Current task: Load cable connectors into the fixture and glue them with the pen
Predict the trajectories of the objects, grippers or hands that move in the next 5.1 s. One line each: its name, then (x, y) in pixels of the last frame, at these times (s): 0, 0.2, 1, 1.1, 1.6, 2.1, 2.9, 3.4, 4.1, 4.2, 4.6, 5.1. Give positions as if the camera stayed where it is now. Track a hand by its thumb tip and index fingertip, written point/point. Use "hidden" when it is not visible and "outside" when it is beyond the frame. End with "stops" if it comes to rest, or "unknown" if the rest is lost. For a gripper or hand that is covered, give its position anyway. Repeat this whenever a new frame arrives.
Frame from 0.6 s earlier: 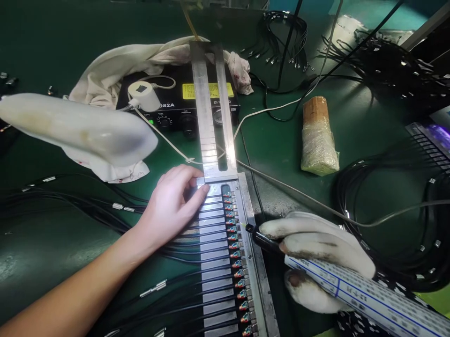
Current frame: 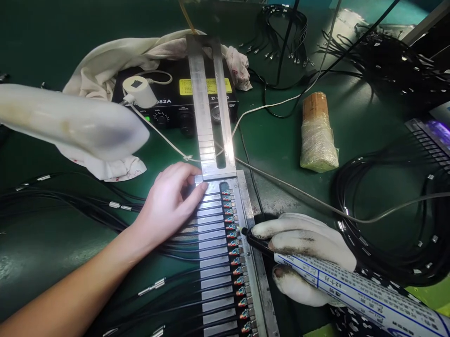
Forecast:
black glue pen with white and blue label: (336, 280) (337, 280) (340, 285) (340, 283) (338, 276) (350, 309) (348, 305) (345, 294) (352, 321) (351, 322) (356, 329) (355, 327)
left hand: (207, 184)/(201, 182) (207, 184)/(201, 182) (206, 184)/(201, 182) (206, 184)/(201, 181) (206, 184)/(201, 182) (207, 185)/(201, 181) (207, 185)/(201, 181) (207, 185)/(200, 182) (207, 185)/(201, 181) (207, 185)/(200, 181) (209, 190)/(202, 175) (205, 245)/(207, 189)
right hand: (278, 258)/(274, 253) (276, 261)/(273, 254) (282, 266)/(275, 258) (282, 264)/(275, 257) (276, 257)/(274, 250) (289, 284)/(283, 279) (291, 284)/(278, 274) (283, 275)/(277, 264) (285, 291)/(282, 286) (285, 290)/(283, 288) (288, 300)/(283, 291) (286, 297)/(282, 290)

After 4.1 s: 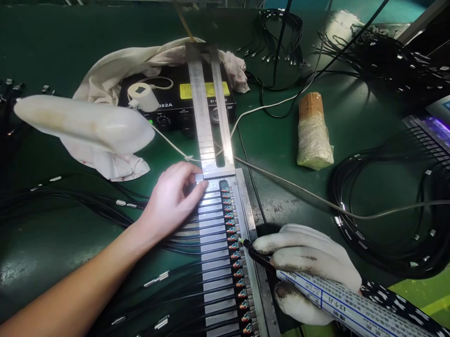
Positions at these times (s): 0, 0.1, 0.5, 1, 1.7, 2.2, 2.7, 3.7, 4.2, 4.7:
black glue pen with white and blue label: (337, 300) (336, 300) (340, 306) (340, 304) (346, 305) (345, 325) (349, 333) outside outside outside
left hand: (207, 183)/(201, 180) (206, 183)/(200, 180) (208, 187)/(202, 174) (206, 240)/(207, 187) (203, 239)/(206, 187) (203, 235)/(205, 187) stops
right hand: (278, 276)/(276, 272) (279, 275)/(277, 274) (280, 284)/(277, 276) (279, 282)/(276, 275) (287, 283)/(281, 274) (280, 289)/(279, 290) (285, 306)/(279, 291) (283, 327)/(280, 307) (293, 330)/(284, 311) (290, 322)/(284, 305)

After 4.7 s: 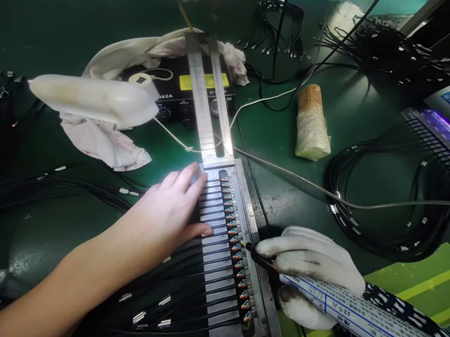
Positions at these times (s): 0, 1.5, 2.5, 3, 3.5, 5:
black glue pen with white and blue label: (338, 308) (346, 336) outside outside outside outside
left hand: (207, 222)/(206, 176) (209, 226)/(206, 178) (214, 227)/(207, 178) stops
right hand: (283, 288)/(278, 276) (289, 319)/(281, 298) outside/(281, 309) (300, 329)/(282, 308) (303, 329)/(282, 301) outside/(287, 319)

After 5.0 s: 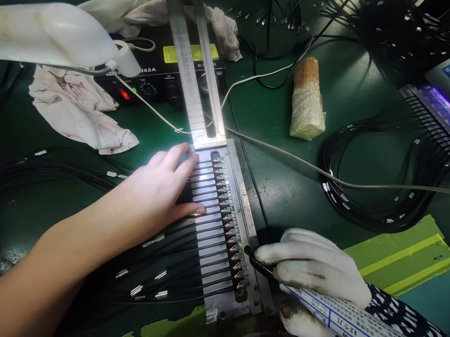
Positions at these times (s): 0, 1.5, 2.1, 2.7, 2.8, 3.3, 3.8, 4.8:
black glue pen with white and blue label: (340, 320) outside outside (342, 329) (343, 330) outside outside outside
right hand: (288, 304)/(274, 283) (307, 325)/(281, 303) (293, 312)/(280, 301) (292, 318)/(277, 294) (293, 321)/(278, 295) outside/(282, 316) outside/(284, 319) outside/(292, 325)

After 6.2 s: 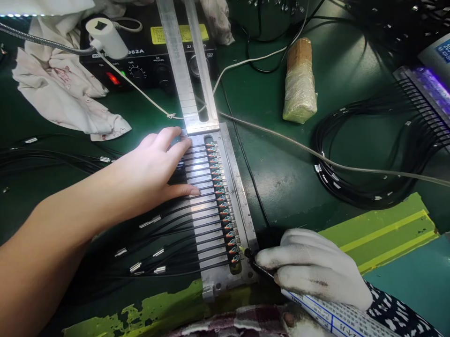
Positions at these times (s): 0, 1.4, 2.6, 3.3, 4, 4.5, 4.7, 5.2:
black glue pen with white and blue label: (340, 323) (341, 330) outside outside outside outside outside outside
right hand: (288, 289)/(279, 292) (275, 287)/(280, 297) (290, 298)/(289, 305) outside/(282, 305) (279, 303)/(282, 306) outside/(283, 307) (302, 336)/(279, 302) (288, 315)/(292, 320)

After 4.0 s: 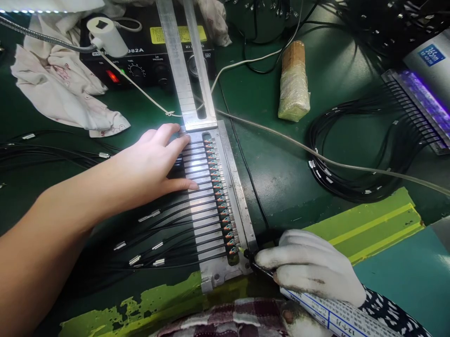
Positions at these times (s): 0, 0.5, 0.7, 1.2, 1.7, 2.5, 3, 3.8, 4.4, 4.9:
black glue pen with white and blue label: (337, 320) (334, 316) (332, 313) (348, 333) (340, 328) (344, 333) (343, 329) (345, 328) (349, 331) outside
left hand: (196, 183)/(189, 139) (198, 184)/(194, 140) (196, 184)/(193, 140) (197, 183)/(192, 142) (197, 183)/(194, 141) (195, 180)/(189, 139) (194, 182)/(189, 139) (194, 180)/(189, 139) (197, 181)/(189, 139) (255, 142)/(242, 118)
right hand: (274, 286)/(277, 291) (286, 317)/(278, 290) (294, 311)/(274, 286) (282, 294)/(286, 300) (272, 314)/(278, 295) (298, 299)/(282, 302) (288, 299)/(285, 301) (276, 291)/(283, 297) (311, 313)/(283, 302) outside/(435, 110)

